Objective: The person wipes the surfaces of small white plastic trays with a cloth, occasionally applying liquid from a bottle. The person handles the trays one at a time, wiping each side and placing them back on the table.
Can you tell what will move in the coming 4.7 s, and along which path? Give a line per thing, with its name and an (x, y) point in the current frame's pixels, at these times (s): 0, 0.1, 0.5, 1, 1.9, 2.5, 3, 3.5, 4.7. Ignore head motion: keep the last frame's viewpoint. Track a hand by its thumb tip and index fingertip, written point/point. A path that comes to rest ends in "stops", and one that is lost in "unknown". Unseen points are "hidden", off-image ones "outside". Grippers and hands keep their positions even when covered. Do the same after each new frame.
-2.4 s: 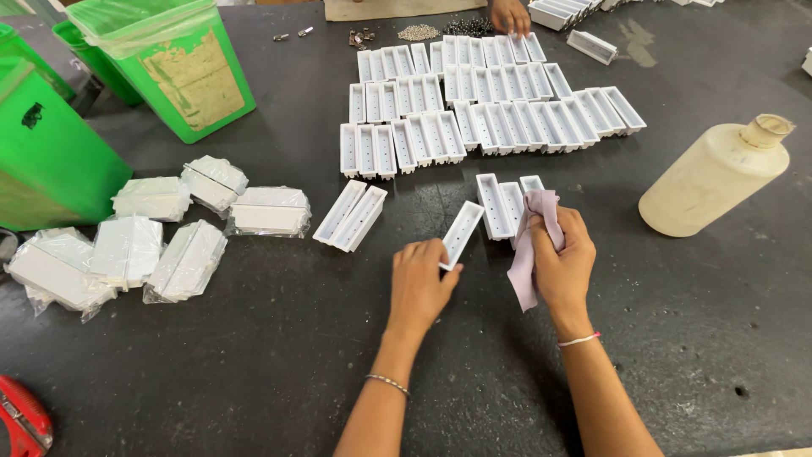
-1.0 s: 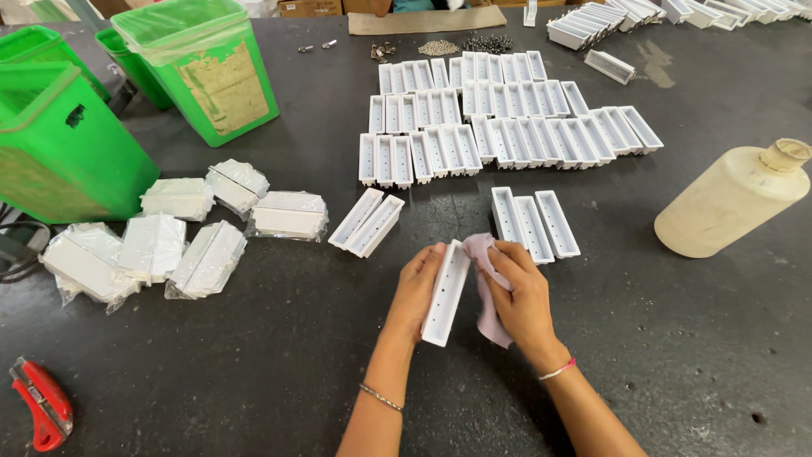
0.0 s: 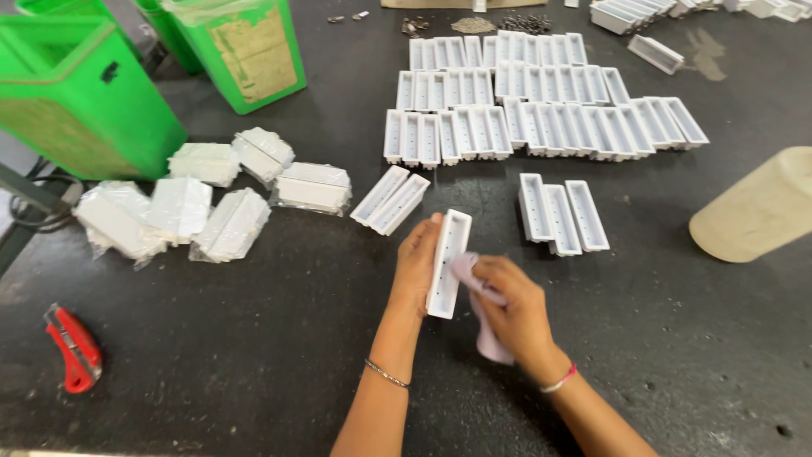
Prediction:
pale purple cloth: (483, 302) (467, 319) (493, 291) (532, 284) (509, 291) (458, 327) (448, 329) (478, 310) (530, 277)
small white plastic tray: (448, 264) (428, 254) (428, 253) (482, 290) (476, 287) (416, 248) (402, 248) (403, 252) (460, 242)
left hand: (435, 216)/(452, 230) (408, 210)/(427, 220) (402, 207)/(421, 216) (502, 240)/(507, 242) (471, 239)/(479, 243) (375, 225)/(390, 224) (348, 231)/(366, 226) (358, 228)/(381, 227) (443, 239)/(417, 202)
right hand: (475, 293)/(474, 269) (454, 313)/(451, 289) (484, 273)/(482, 259) (535, 254)/(539, 242) (502, 275)/(506, 258) (448, 324)/(447, 302) (439, 318)/(436, 295) (471, 289)/(474, 268) (529, 247)/(538, 238)

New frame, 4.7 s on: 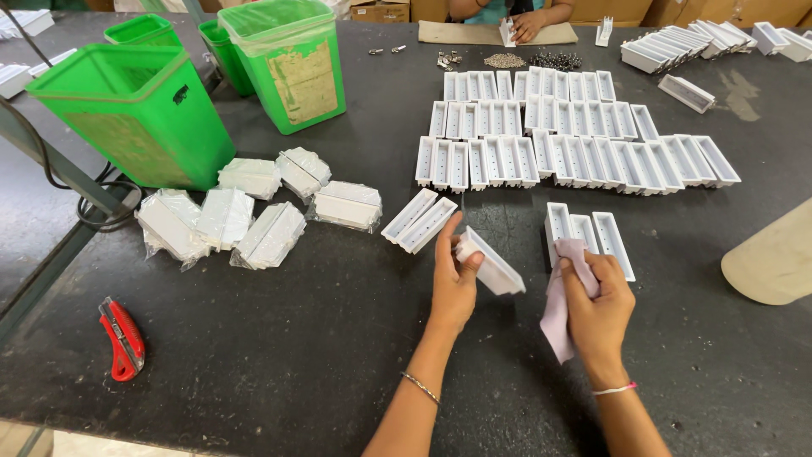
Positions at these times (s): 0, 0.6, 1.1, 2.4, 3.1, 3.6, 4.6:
pale purple cloth: (565, 292) (584, 289) (721, 286) (668, 300) (568, 284) (547, 280) (537, 292)
small white plastic tray: (488, 261) (445, 240) (436, 237) (427, 239) stops
small white plastic tray: (558, 231) (558, 231) (558, 231) (513, 288) (471, 285) (475, 286) (482, 297)
left hand: (482, 252)/(458, 217) (445, 262)/(423, 229) (465, 263)/(444, 239) (529, 320)/(513, 292) (447, 245)/(455, 241) (452, 256)/(469, 254) (468, 254)/(493, 259)
right hand: (565, 264)/(573, 256) (592, 260)/(604, 252) (753, 260)/(755, 254) (691, 271)/(687, 266) (573, 255)/(577, 250) (550, 251)/(552, 245) (536, 265)/(539, 254)

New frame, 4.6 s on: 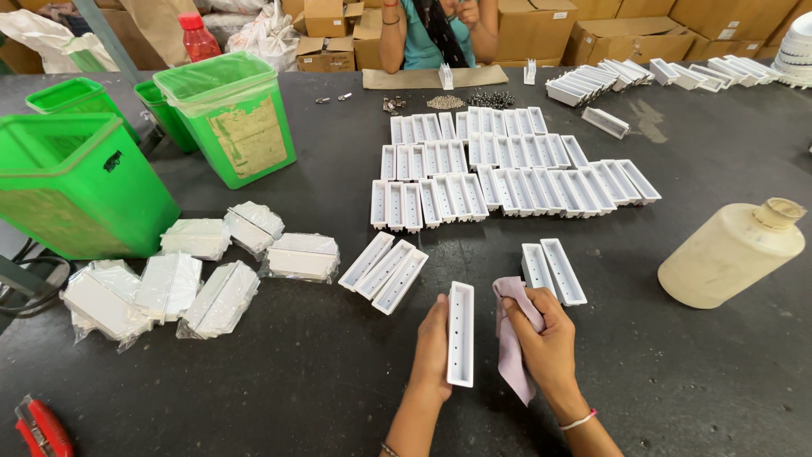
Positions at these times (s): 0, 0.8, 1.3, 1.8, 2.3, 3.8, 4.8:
pale purple cloth: (513, 333) (490, 333) (488, 341) (487, 322) (445, 376) (516, 349) (515, 346)
small white plastic tray: (461, 334) (462, 339) (460, 335) (429, 327) (432, 320) (471, 352) (471, 356)
left hand: (441, 299)/(466, 301) (445, 297)/(465, 300) (443, 293)/(464, 295) (390, 278)/(416, 281) (395, 293)/(413, 288) (477, 314)/(481, 308) (478, 312)/(488, 310)
right hand: (507, 305)/(508, 294) (486, 319)/(489, 297) (486, 332)/(489, 310) (484, 302)/(488, 289) (441, 372)/(439, 350) (506, 317)/(505, 307) (503, 327)/(507, 313)

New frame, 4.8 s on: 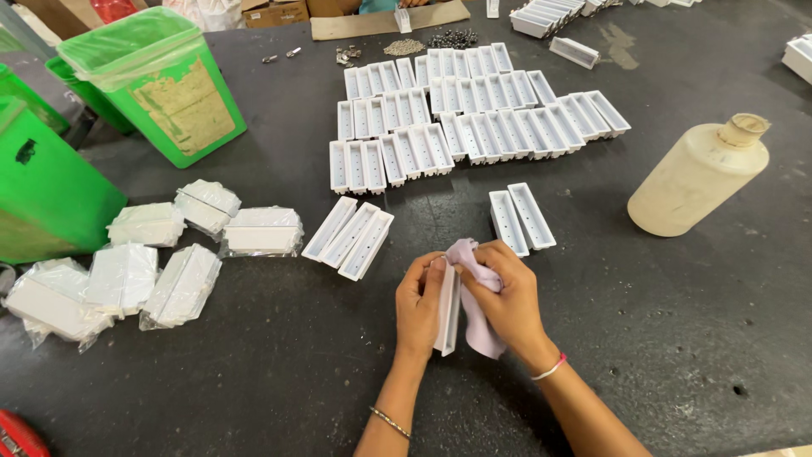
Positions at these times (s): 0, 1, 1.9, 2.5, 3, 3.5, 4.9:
pale purple cloth: (476, 292) (431, 346) (400, 345) (441, 321) (446, 316) (448, 315) (477, 300)
small white plastic tray: (448, 307) (384, 281) (335, 289) (351, 286) (351, 284) (362, 281) (131, 403)
left hand: (439, 263)/(450, 260) (347, 256)/(368, 244) (288, 281)/(316, 268) (309, 261)/(335, 245) (315, 257)/(347, 242) (326, 253)/(352, 243) (142, 404)/(122, 389)
right hand: (462, 274)/(466, 261) (432, 343)/(412, 326) (400, 347)/(390, 326) (435, 307)/(434, 288) (435, 296)/(439, 280) (434, 293)/(439, 277) (468, 281)/(478, 275)

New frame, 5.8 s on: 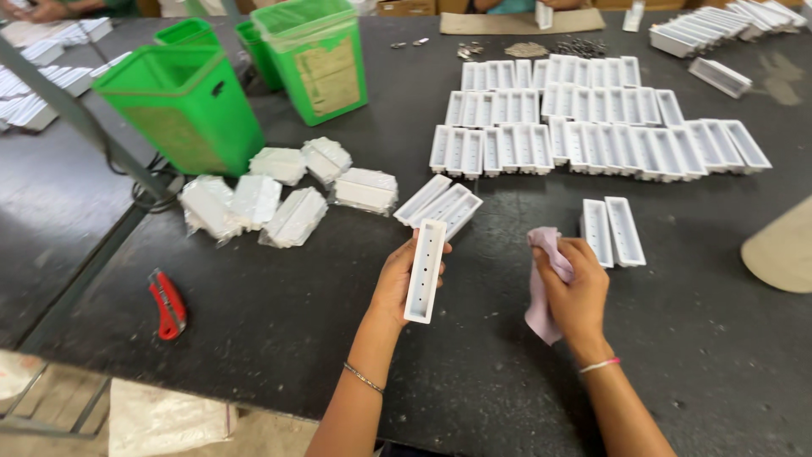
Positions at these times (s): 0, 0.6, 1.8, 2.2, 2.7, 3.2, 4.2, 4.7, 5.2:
pale purple cloth: (543, 282) (543, 270) (483, 299) (495, 296) (463, 259) (446, 255) (527, 306) outside outside
off-white plastic bottle: (780, 250) (780, 250) (780, 250) (780, 250) (780, 250) (780, 250) (780, 250) (780, 250) (754, 220)
small white plastic tray: (425, 270) (483, 248) (453, 242) (484, 260) (459, 227) (440, 221) (432, 220) stops
small white plastic tray: (596, 232) (596, 232) (596, 232) (596, 232) (596, 232) (596, 232) (534, 242) (464, 264) (456, 261)
left hand: (414, 231)/(440, 235) (478, 207)/(493, 217) (433, 199)/(451, 206) (468, 218)/(478, 225) (388, 210)/(377, 210) (394, 222)/(380, 221) (455, 230)/(470, 239) (434, 230)/(451, 233) (428, 226)/(442, 228)
right hand: (538, 252)/(550, 243) (535, 248)/(545, 238) (470, 298)/(459, 254) (474, 283)/(464, 260) (444, 243)/(436, 226) (426, 239)/(414, 220) (510, 278)/(514, 258) outside (799, 173)/outside

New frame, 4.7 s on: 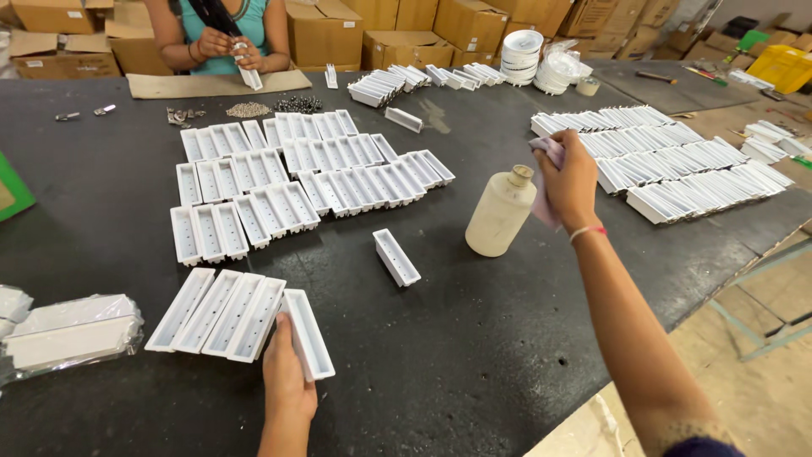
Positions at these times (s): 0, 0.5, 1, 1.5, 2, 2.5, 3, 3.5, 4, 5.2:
pale purple cloth: (546, 178) (540, 192) (537, 205) (591, 244) (557, 191) (394, 277) (388, 288) (357, 342) (364, 354) (372, 338)
off-white plastic bottle: (501, 211) (503, 211) (502, 217) (543, 224) (511, 212) (510, 197) stops
small white plastic tray: (306, 334) (297, 336) (314, 337) (319, 333) (310, 331) (326, 320) (340, 332) (296, 327) (281, 322) (323, 322)
left hand: (280, 320)/(296, 313) (272, 320)/(285, 313) (287, 319)/(303, 313) (282, 319)/(302, 312) (272, 315)/(291, 307) (291, 296)/(314, 293) (328, 283)/(343, 275) (277, 282)/(296, 271) (258, 287)/(273, 271) (315, 279)/(322, 269)
right hand: (535, 151)/(549, 139) (515, 178)/(527, 164) (525, 183)/(540, 177) (592, 206)/(602, 207) (540, 181)/(537, 161) (387, 264)/(380, 245) (380, 277)/(376, 258) (349, 343)/(332, 318) (354, 359)/(330, 341) (365, 337)/(347, 316)

